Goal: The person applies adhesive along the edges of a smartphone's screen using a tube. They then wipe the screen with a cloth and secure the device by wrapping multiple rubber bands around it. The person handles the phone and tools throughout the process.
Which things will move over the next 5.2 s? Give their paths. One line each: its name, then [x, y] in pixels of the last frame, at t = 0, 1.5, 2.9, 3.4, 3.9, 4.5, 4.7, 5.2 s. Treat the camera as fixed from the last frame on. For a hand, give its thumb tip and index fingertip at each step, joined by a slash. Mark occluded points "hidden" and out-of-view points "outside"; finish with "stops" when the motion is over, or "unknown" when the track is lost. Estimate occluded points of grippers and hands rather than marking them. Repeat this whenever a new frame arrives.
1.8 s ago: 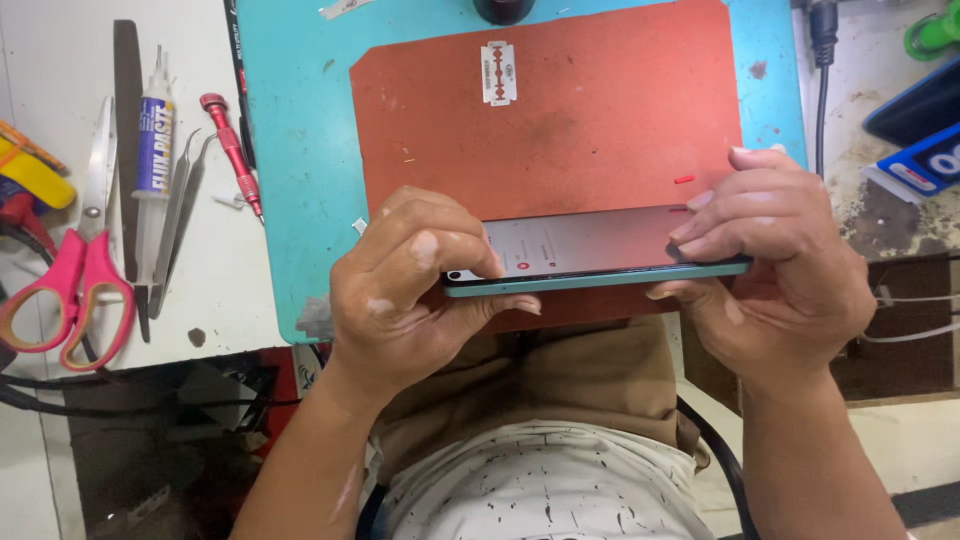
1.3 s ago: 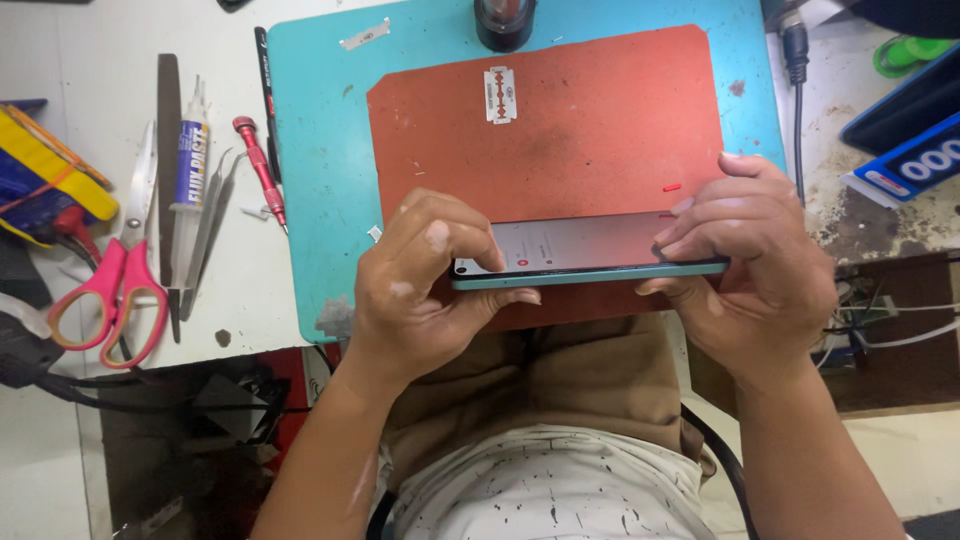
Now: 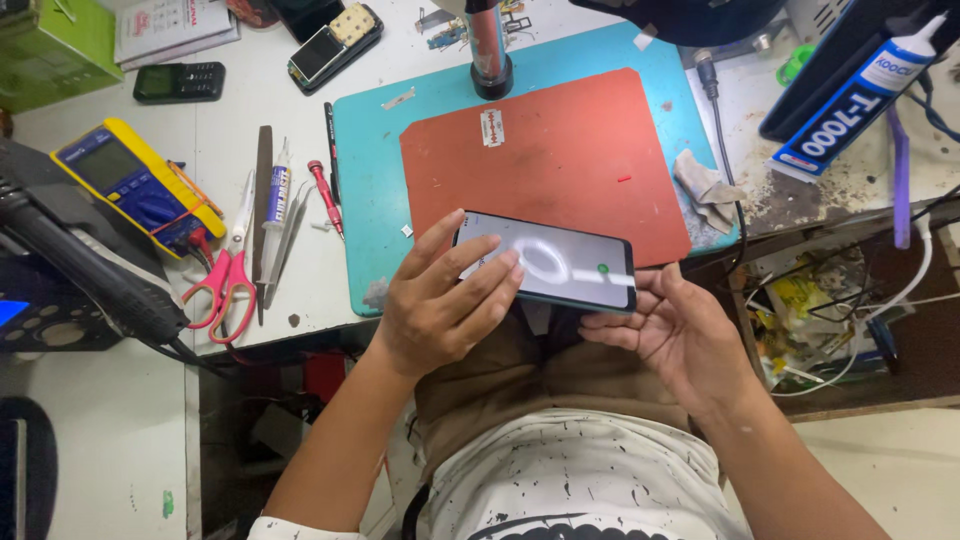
teal smartphone: [546, 262] [559, 257] [560, 262] [560, 266] [563, 258] [526, 378] [537, 388] [432, 205]
left hand: [512, 277]/[513, 276] [523, 236]/[522, 195] [515, 197]/[506, 215] [507, 192]/[507, 217] [517, 220]/[522, 201] [504, 405]/[512, 360] [519, 404]/[509, 377] [432, 221]/[433, 190]
right hand: [675, 267]/[616, 278] [629, 312]/[606, 278] [628, 315]/[604, 286] [631, 316]/[604, 288] [635, 308]/[608, 282] [591, 391]/[591, 363] [591, 398]/[578, 337] [600, 299]/[617, 217]

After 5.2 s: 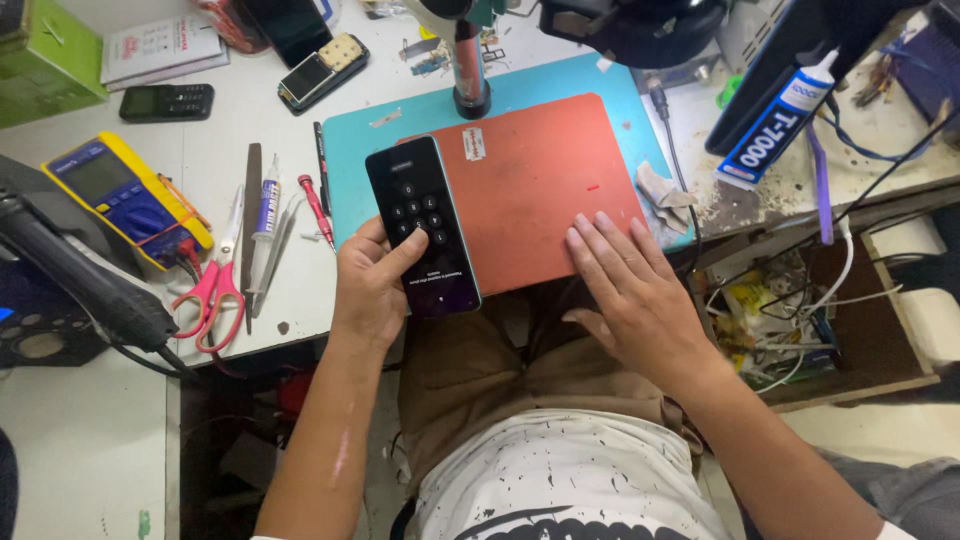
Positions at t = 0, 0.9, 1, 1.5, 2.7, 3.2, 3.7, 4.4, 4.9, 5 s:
teal smartphone: [422, 225] [417, 236] [419, 236] [423, 234] [492, 270] [513, 370] [502, 321] [529, 346] [549, 364] [550, 352]
green rubber band: hidden hidden hidden hidden [549, 261] [612, 304] [560, 380] [552, 390] [634, 382] [642, 347]
left hand: [421, 238]/[423, 212] [416, 243]/[418, 218] [417, 242]/[419, 217] [423, 243]/[423, 214] [487, 286]/[484, 244] [508, 390]/[513, 350] [488, 342]/[483, 317] [561, 381]/[562, 358] [532, 374]/[537, 342] [535, 367]/[535, 337]
right hand: [572, 310]/[584, 234] [600, 382]/[586, 361] [606, 376]/[591, 356] [624, 245]/[609, 219] [558, 267]/[558, 269] [765, 277]/[633, 292] [725, 497]/[680, 488] [616, 535]/[543, 393] [886, 482]/[858, 490] [892, 423]/[831, 361]

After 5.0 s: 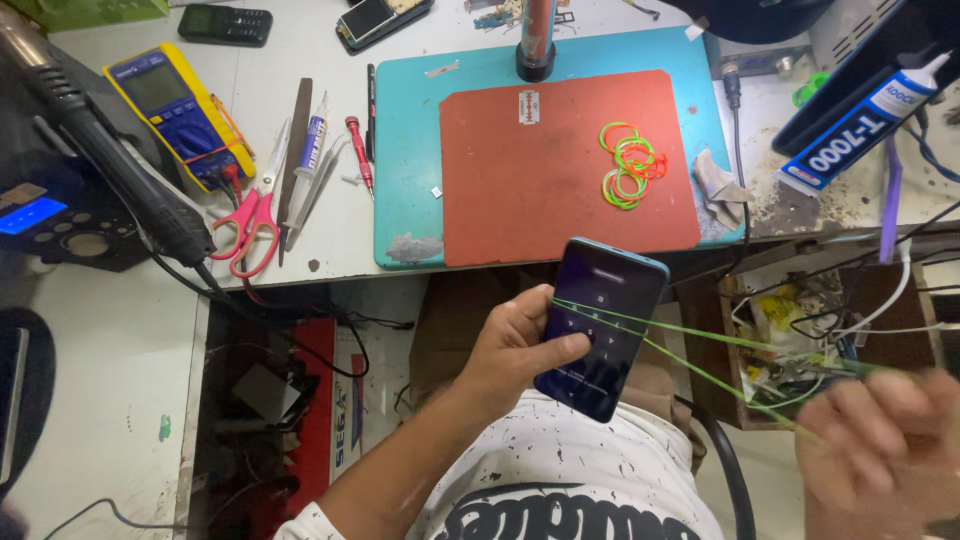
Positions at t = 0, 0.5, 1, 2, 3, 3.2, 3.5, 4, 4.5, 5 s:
teal smartphone: [600, 328] [622, 338] [635, 337] [614, 333] [613, 316] [614, 319] [611, 324] [608, 333] [610, 318] [598, 330]
green rubber band: [690, 342] [613, 380] [650, 344] [615, 319] [613, 302] [615, 300] [614, 300] [609, 314] [611, 303] [599, 311]
left hand: [583, 341]/[586, 312] [585, 379]/[586, 356] [616, 365]/[613, 339] [596, 353]/[598, 325] [607, 331]/[602, 310] [613, 335]/[604, 309] [559, 297]/[554, 276] [554, 310]/[551, 301] [575, 345]/[579, 316] [572, 349]/[574, 334]
right hand: outside/[901, 379] [636, 470]/[600, 402] [821, 396]/[763, 333] [741, 328]/[764, 326] [628, 370]/[618, 333] [618, 368]/[616, 336] [624, 374]/[616, 347] [618, 380]/[612, 345] [619, 373]/[617, 346] [653, 331]/[665, 318]

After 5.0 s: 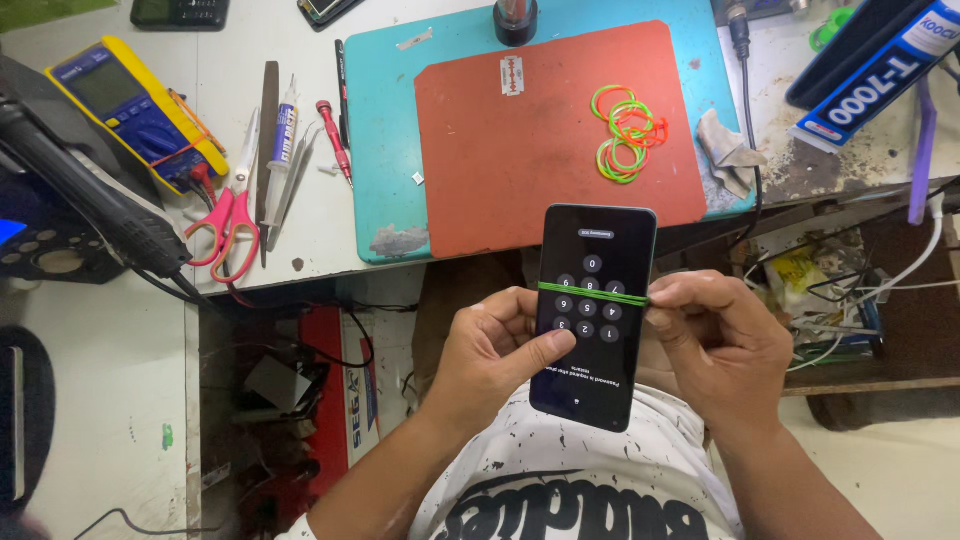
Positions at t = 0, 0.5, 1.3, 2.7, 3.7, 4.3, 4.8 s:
teal smartphone: [593, 316] [592, 321] [554, 319] [493, 317] [564, 315] [502, 258] [561, 294]
green rubber band: [593, 294] [592, 299] [553, 295] [491, 301] [559, 299] [501, 259] [559, 275]
green rubber band: hidden hidden hidden [694, 73] [672, 285] [734, 341] [693, 272]
left hand: [565, 339]/[566, 321] [569, 346]/[569, 326] [535, 336]/[535, 309] [491, 330]/[490, 290] [548, 322]/[562, 259] [500, 282]/[494, 239] [557, 296]/[548, 250]
right hand: [654, 311]/[666, 296] [653, 301]/[666, 297] [646, 279]/[654, 267] [714, 42]/[714, 39] [718, 264]/[638, 253] [744, 369]/[700, 344] [680, 304]/[667, 267]

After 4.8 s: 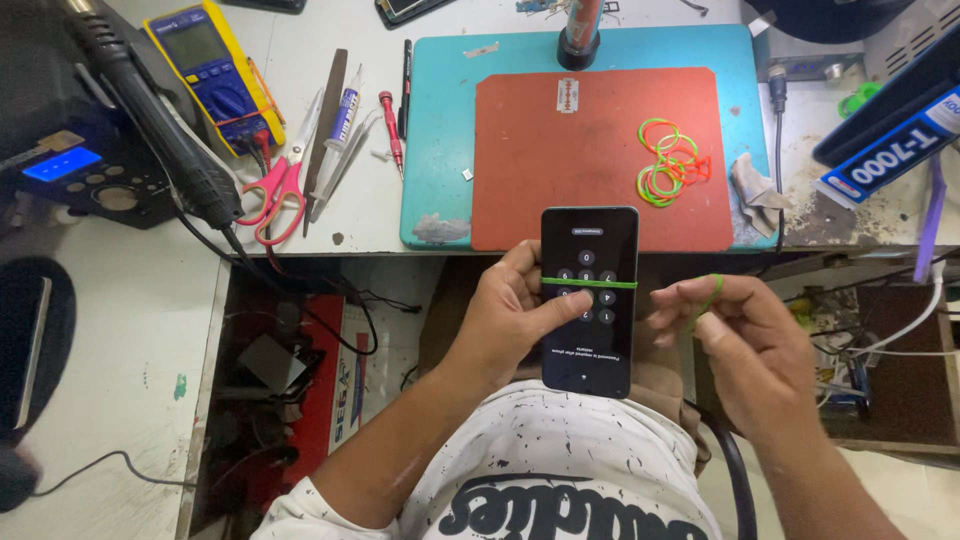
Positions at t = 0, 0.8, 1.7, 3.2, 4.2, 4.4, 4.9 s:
teal smartphone: [588, 300] [597, 320] [619, 295] [611, 209] [684, 172] [689, 181] [664, 183]
green rubber band: [588, 282] [597, 306] [620, 282] [612, 203] [660, 182] [664, 193] [641, 195]
green rubber band: [714, 293] [673, 294] hidden [675, 220] [796, 124] stops
left hand: [586, 301]/[579, 259] [591, 341]/[582, 275] [568, 283]/[565, 260] [604, 253]/[599, 220] [604, 199]/[599, 171] [618, 217]/[607, 182] [610, 207]/[605, 181]
right hand: [699, 320]/[690, 286] [678, 317]/[662, 315] [635, 340]/[624, 319] [640, 257]/[647, 218] [753, 141]/[767, 110] [754, 141]/[766, 116] [778, 147]/[772, 119]

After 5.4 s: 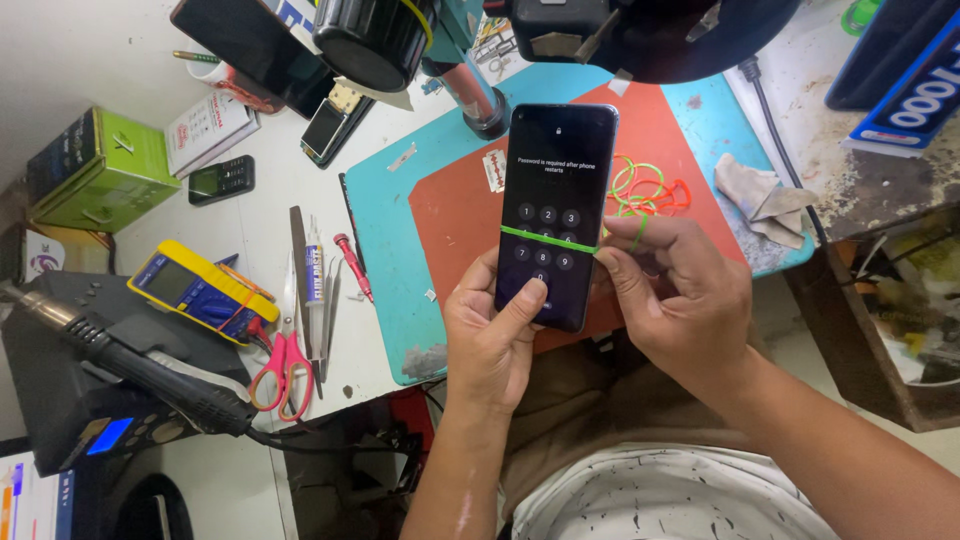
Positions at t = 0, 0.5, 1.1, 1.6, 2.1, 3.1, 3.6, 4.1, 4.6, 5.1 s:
teal smartphone: [554, 216] [554, 218] [546, 254] [575, 407] outside [475, 393] [535, 404] [510, 391] [514, 390] [635, 387]
green rubber band: [549, 240] [549, 239] [541, 279] [549, 432] [528, 428] [488, 421] [536, 434] [509, 420] [526, 414] hidden
green rubber band: [641, 228] [644, 226] [700, 233] [656, 363] [571, 435] [470, 389] [527, 405] [543, 443] [712, 399] outside
left hand: [536, 282]/[525, 245] [541, 282]/[531, 244] [532, 322]/[519, 279] [558, 446]/[540, 395] outside/[482, 524] [469, 419]/[458, 389] [524, 425]/[506, 398] [501, 415]/[480, 388] [492, 403]/[487, 375] [616, 432]/[616, 397]
right hand: [608, 254]/[620, 227] [604, 241]/[625, 230] [662, 257]/[668, 194] [617, 414]/[632, 334] [572, 485]/[560, 422] outside [593, 432]/[603, 437] [647, 493]/[598, 495] outside outside

